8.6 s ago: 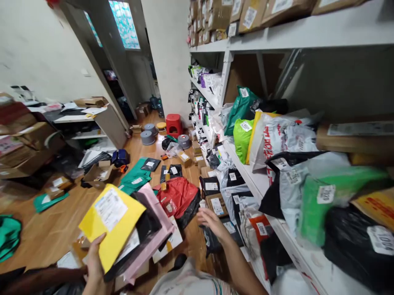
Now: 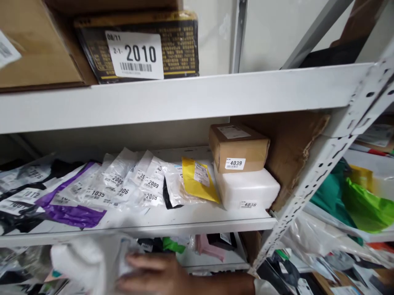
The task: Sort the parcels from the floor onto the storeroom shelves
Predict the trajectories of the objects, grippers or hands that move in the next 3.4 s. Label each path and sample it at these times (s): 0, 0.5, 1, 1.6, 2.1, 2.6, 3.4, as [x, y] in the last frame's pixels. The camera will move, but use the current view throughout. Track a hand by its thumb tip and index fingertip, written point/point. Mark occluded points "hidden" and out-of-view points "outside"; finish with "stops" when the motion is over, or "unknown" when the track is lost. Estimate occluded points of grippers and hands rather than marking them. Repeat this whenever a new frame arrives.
pink mailer bag: [209, 247] [209, 247] [209, 247] [209, 247] [209, 247] [209, 247] [211, 237]
white plastic parcel: [92, 264] [195, 175] [197, 165] [192, 173] [182, 180] [186, 177] [193, 172]
right hand: outside/[120, 284] [209, 221]/[207, 203] [197, 187]/[190, 169] [181, 200]/[188, 176] [182, 216]/[202, 176] [209, 265]/[210, 251] [207, 245]/[216, 230]

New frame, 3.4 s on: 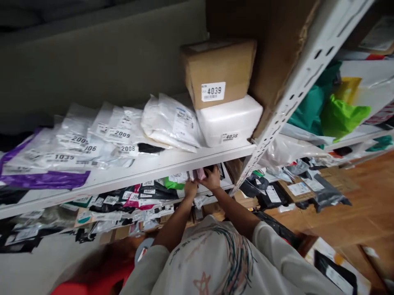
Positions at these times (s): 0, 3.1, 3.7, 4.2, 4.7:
pink mailer bag: [200, 174] [187, 181] stops
black mailer bag: [212, 170] [196, 175] [196, 176] [197, 176] [201, 179]
white plastic parcel: [174, 123] [173, 118] [177, 125] [181, 123] [182, 125]
right hand: [198, 180]/[204, 169] [192, 185]/[194, 165] [194, 183]/[196, 165] [196, 181]/[197, 169] [197, 182]/[197, 176]

